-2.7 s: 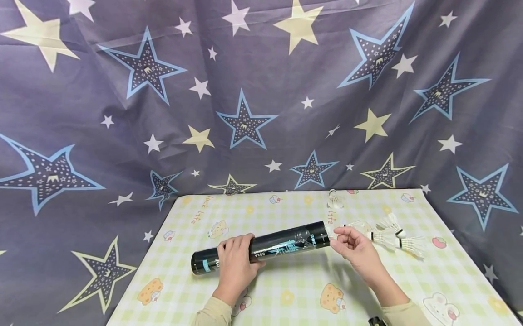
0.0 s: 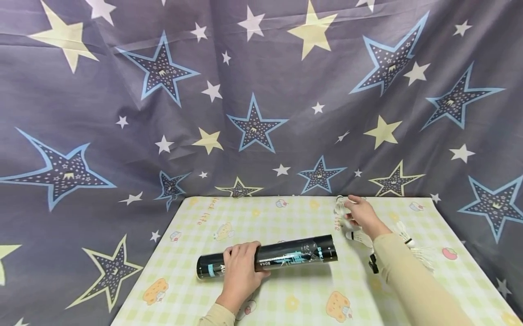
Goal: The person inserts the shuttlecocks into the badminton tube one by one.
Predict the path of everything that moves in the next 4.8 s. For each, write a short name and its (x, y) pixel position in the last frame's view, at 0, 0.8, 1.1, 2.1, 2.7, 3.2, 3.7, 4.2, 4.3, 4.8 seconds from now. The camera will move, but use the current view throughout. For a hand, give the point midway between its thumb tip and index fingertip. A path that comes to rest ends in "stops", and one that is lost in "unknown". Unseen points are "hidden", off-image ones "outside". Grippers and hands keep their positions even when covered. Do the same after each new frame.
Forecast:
white feather shuttlecock: (342, 205) (332, 207) (339, 216) (341, 250) (339, 245) (338, 245) (338, 246) (338, 248) (338, 248) hidden
right hand: (340, 198) (332, 202) (343, 215) (335, 247) (331, 252) (327, 252) (326, 256) (324, 256) (324, 259) (323, 263)

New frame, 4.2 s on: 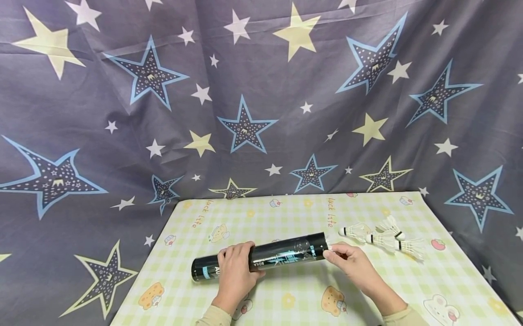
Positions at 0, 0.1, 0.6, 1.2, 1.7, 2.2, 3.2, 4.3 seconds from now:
white feather shuttlecock: (353, 233) (353, 233) (353, 233) (353, 233) (353, 233) (353, 233) (351, 235) (333, 240)
right hand: (316, 253) (317, 255) (316, 259) (328, 249) (337, 242) (355, 234) (344, 237) (333, 247)

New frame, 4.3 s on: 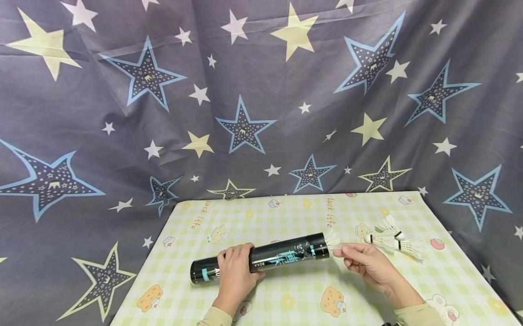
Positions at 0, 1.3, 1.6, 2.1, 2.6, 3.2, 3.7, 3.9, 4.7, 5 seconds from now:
right hand: (332, 247) (317, 252) (314, 255) (312, 259) (313, 261) (313, 262) (313, 262) (314, 260) (362, 246) (384, 240)

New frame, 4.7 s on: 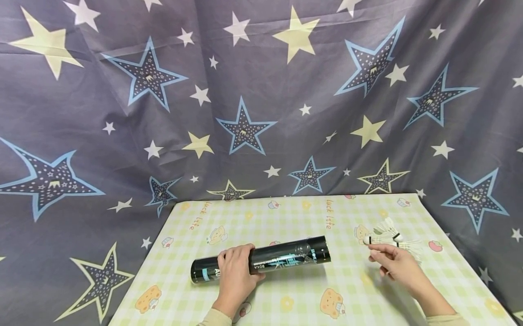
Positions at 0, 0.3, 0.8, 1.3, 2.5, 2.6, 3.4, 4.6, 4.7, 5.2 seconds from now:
white feather shuttlecock: (378, 240) (378, 240) (377, 243) (365, 248) (332, 248) (332, 248) (330, 246) hidden hidden hidden
right hand: (361, 247) (383, 242) (379, 236) (365, 238) (324, 241) (325, 243) (320, 258) (311, 257) (311, 257) (315, 262)

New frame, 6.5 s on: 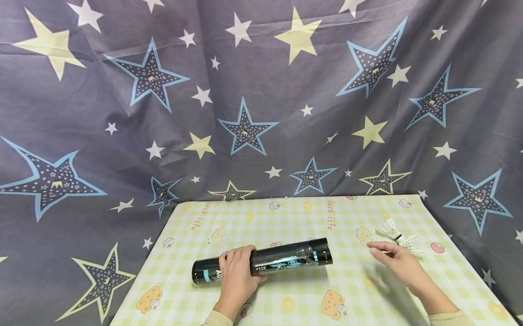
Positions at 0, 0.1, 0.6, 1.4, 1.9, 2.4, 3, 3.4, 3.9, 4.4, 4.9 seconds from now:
white feather shuttlecock: (409, 245) (409, 245) (406, 247) (354, 249) (332, 248) (331, 245) (329, 246) hidden hidden hidden hidden
right hand: (362, 245) (374, 242) (416, 238) (354, 240) (323, 243) (323, 242) (312, 257) stops

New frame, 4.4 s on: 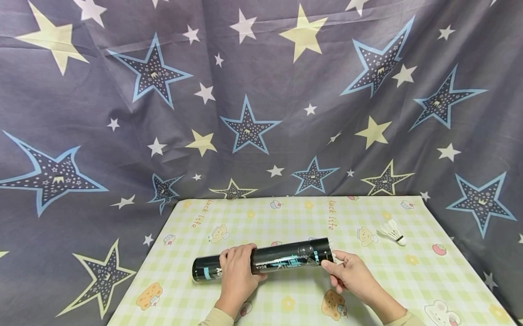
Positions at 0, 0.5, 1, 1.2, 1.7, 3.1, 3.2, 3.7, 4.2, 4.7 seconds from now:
white feather shuttlecock: (392, 234) (392, 234) (392, 234) (392, 234) (392, 234) (380, 235) (379, 235) (378, 237) (372, 236) (365, 235)
right hand: (312, 260) (311, 261) (310, 263) (310, 263) (311, 265) (373, 226) (372, 228) (377, 230) (383, 230) (362, 231)

